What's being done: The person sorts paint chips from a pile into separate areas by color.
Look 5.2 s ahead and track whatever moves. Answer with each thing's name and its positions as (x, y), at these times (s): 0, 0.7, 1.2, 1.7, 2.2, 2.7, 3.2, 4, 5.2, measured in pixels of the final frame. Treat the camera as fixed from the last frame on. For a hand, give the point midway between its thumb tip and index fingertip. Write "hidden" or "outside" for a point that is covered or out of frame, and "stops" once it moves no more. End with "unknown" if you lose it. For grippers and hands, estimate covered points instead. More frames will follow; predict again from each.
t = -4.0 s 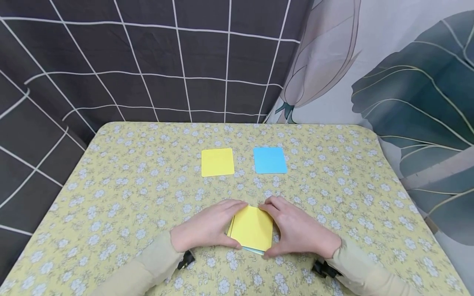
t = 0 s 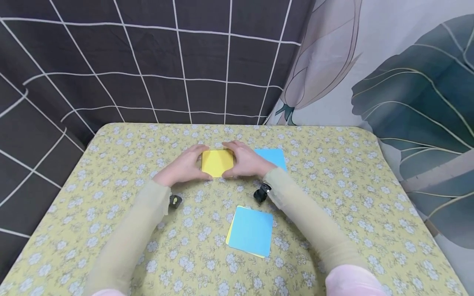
blue square paint chip: (251, 231) (251, 231) (251, 231) (251, 232) (251, 231) (253, 223) (255, 196) (270, 156) (270, 161)
left hand: (212, 162) (230, 194) (247, 226) (247, 229) (247, 229) (245, 220) (245, 195) (261, 155) (265, 160)
right hand: (224, 159) (250, 186) (262, 218) (264, 235) (263, 236) (266, 225) (274, 198) (284, 155) (281, 160)

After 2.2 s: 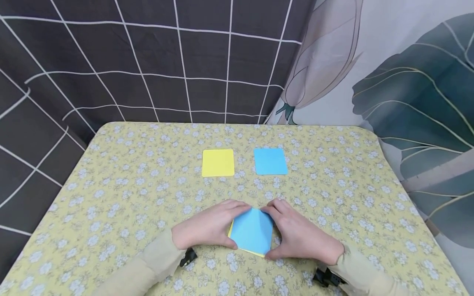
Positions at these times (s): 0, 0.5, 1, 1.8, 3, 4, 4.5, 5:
blue square paint chip: (252, 230) (253, 222) (256, 195) (271, 155) (271, 160) stops
left hand: (248, 228) (246, 219) (246, 194) (262, 154) (266, 160) (254, 184) (248, 227) (248, 229)
right hand: (264, 235) (267, 224) (274, 197) (285, 154) (282, 160) (280, 176) (274, 208) (265, 235)

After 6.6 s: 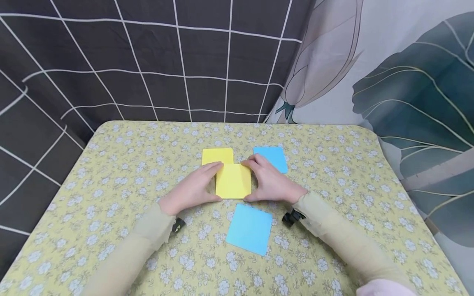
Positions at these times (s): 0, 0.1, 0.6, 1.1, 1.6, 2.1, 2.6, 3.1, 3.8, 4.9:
yellow square paint chip: (233, 181) (230, 176) (217, 157) (217, 162) stops
blue square paint chip: (250, 229) (250, 229) (250, 229) (250, 229) (250, 229) (250, 229) (250, 229) (250, 229) (250, 233) (253, 211)
left hand: (224, 182) (221, 177) (210, 159) (210, 162) (211, 162) (214, 161) (214, 162) (237, 200) (251, 228) (248, 212)
right hand: (245, 181) (243, 176) (230, 157) (228, 162) (227, 163) (224, 162) (225, 160) (250, 191) (263, 231) (263, 216)

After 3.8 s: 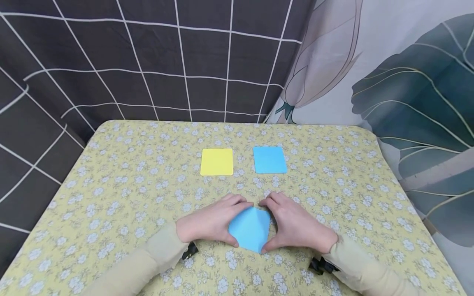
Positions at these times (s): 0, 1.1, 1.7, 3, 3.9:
blue square paint chip: (250, 229) (250, 213) (262, 183) (271, 154) (271, 160)
left hand: (250, 226) (248, 211) (253, 184) (266, 154) unknown
right hand: (262, 230) (263, 215) (276, 186) (283, 153) (278, 160)

